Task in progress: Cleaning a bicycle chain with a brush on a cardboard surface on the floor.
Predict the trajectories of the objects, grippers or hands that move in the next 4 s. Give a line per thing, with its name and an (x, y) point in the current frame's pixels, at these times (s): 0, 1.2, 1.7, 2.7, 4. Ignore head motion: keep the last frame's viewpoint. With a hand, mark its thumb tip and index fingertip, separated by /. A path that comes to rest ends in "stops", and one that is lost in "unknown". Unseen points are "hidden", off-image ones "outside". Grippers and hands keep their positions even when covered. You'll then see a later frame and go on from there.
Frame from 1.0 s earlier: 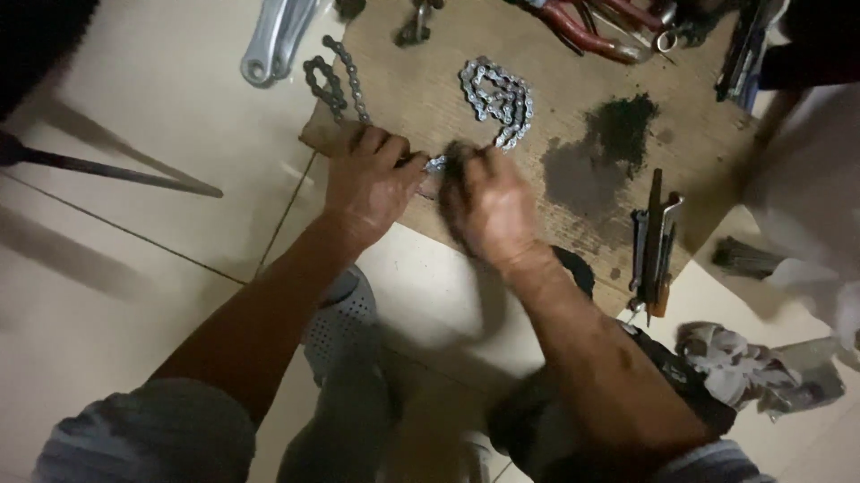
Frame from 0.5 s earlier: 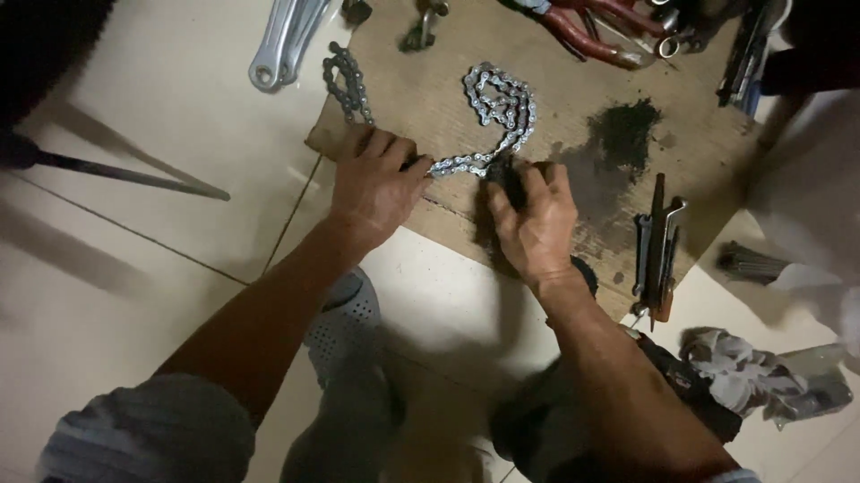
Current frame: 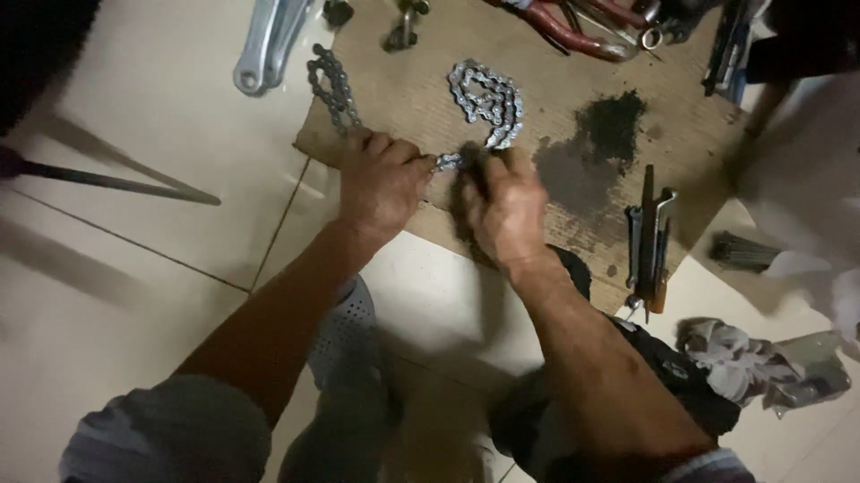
silver bicycle chain: (447, 161) (440, 161) (447, 162) (475, 161) (459, 160)
small dark cleaning brush: (472, 166) (456, 161) (466, 167) (519, 157) (475, 160)
left hand: (431, 162)/(433, 163) (437, 156)/(427, 159) (435, 173)/(432, 170) (460, 177)/(449, 158) (462, 166)/(446, 166)
right hand: (469, 185)/(478, 161) (455, 184)/(456, 156) (463, 182)/(464, 163) (507, 172)/(520, 149) (469, 177)/(477, 159)

